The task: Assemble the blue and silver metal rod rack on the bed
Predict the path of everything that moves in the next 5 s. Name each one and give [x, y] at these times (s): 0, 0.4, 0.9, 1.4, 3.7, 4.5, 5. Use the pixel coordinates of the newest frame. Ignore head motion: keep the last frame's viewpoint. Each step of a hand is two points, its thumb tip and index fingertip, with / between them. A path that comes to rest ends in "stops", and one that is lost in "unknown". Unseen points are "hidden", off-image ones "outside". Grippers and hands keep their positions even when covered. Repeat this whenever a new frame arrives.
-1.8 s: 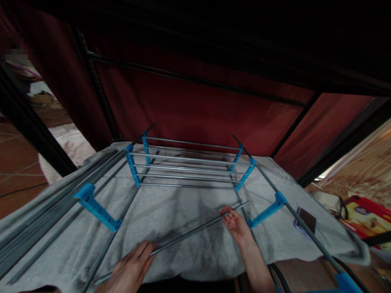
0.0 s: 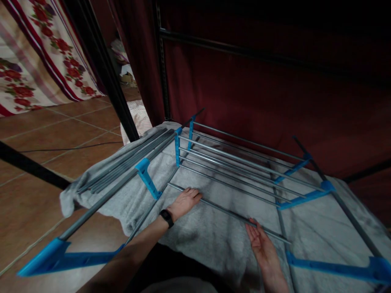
blue and silver rod rack: [227, 171] [227, 171] [227, 171] [227, 171] [227, 168] [229, 166] [230, 157]
silver metal rod: [222, 209] [222, 209] [218, 207] [213, 211] hidden hidden [184, 183]
right hand: [258, 228]/[256, 225] [256, 227]/[255, 224] [256, 226]/[258, 225] [259, 226]/[257, 226] [309, 253]/[314, 251] [328, 250]/[323, 249] [317, 226]/[316, 228]

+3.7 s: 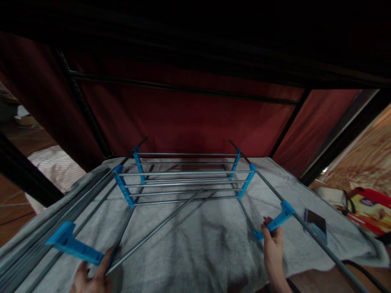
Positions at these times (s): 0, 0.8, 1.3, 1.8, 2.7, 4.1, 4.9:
blue and silver rod rack: [187, 186] [188, 184] [186, 175] [186, 174] [186, 178] stops
silver metal rod: hidden hidden [146, 225] [143, 225] [173, 239] [190, 227] [188, 227]
right hand: [263, 225]/[267, 221] [268, 216]/[267, 216] [258, 201]/[259, 203] [252, 198]/[254, 200] [255, 208]/[264, 205] [233, 215]/[233, 220] [233, 216]/[232, 219]

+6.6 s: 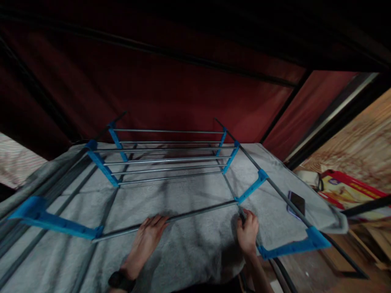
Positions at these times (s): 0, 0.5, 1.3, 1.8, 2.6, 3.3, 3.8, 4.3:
silver metal rod: [175, 218] [175, 217] [175, 217] [187, 213] stops
left hand: [166, 224]/[169, 219] [164, 224]/[168, 219] [168, 225]/[169, 218] [198, 188]/[202, 181] [223, 172]/[223, 170] stops
right hand: [240, 219]/[242, 212] [240, 217]/[241, 210] [241, 213]/[239, 207] [241, 210]/[238, 207] [239, 210]/[236, 211] [240, 213]/[238, 211] [240, 209]/[237, 208] [239, 207]/[237, 206]

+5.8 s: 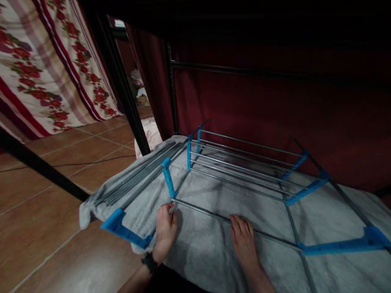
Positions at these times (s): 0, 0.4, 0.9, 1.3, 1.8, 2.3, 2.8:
left hand: [172, 213]/[174, 208] [170, 204]/[171, 198] [169, 203]/[171, 197] [168, 205]/[172, 196] [168, 203]/[171, 196] [168, 204]/[172, 198] [168, 203]/[172, 199]
right hand: [235, 230]/[228, 218] [231, 227]/[220, 217] stops

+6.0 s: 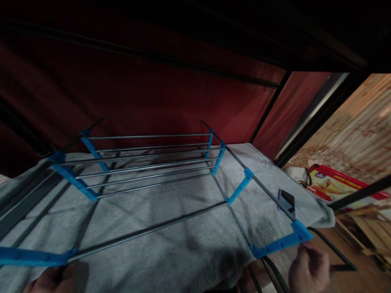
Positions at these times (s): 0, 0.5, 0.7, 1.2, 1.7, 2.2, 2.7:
right hand: [301, 250]/[300, 245] [231, 223]/[233, 208] [228, 212]/[233, 200] [228, 210]/[228, 198] [228, 211]/[230, 200] [217, 220]/[218, 209] [150, 238]/[145, 237]

